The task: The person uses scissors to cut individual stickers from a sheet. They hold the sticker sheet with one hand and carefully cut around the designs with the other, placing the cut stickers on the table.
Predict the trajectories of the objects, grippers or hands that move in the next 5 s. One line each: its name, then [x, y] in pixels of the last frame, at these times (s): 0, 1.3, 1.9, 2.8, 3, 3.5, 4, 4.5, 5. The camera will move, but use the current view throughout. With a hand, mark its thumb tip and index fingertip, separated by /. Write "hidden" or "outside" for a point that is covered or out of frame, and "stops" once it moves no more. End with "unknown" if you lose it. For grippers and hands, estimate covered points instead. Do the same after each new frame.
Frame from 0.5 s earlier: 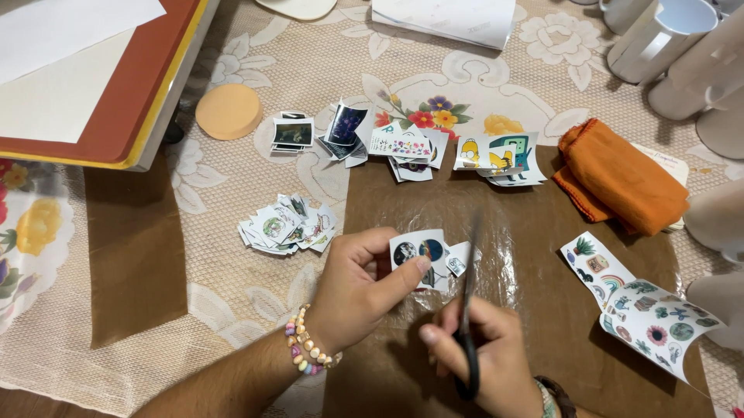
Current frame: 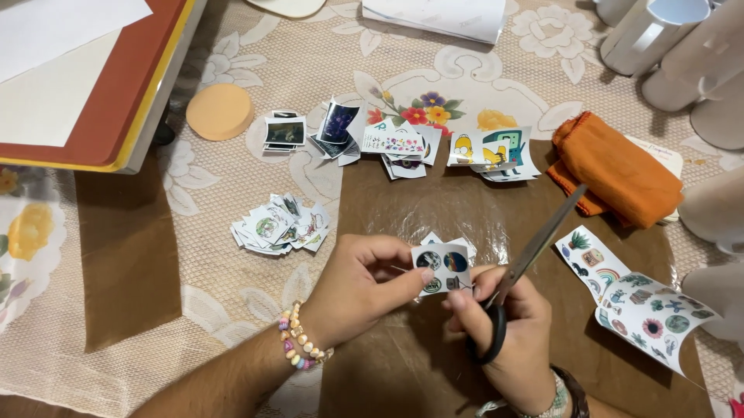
black-handled scissors: [502, 293] [438, 330] [437, 325] [436, 323] [462, 307] [490, 283] [435, 336] [436, 328] [431, 325]
small sticker sheet piece with round dark designs: [441, 269] [425, 265] [422, 263] [413, 259] [424, 260] [432, 275] [428, 245] [428, 245] [411, 246]
left hand: [433, 273]/[420, 286] [421, 268]/[392, 284] [420, 267]/[387, 283] [419, 264]/[384, 279] [429, 267]/[413, 279] [426, 266]/[430, 268] [410, 245]/[410, 241] [411, 245]/[412, 244] [377, 212]/[414, 209]
right hand: [452, 301]/[478, 305] [402, 349]/[429, 353] [403, 346]/[432, 355] [402, 339]/[430, 354] [420, 321]/[442, 324] [446, 284]/[466, 285] [395, 356]/[431, 358] [400, 352]/[433, 358] [398, 348]/[428, 358]

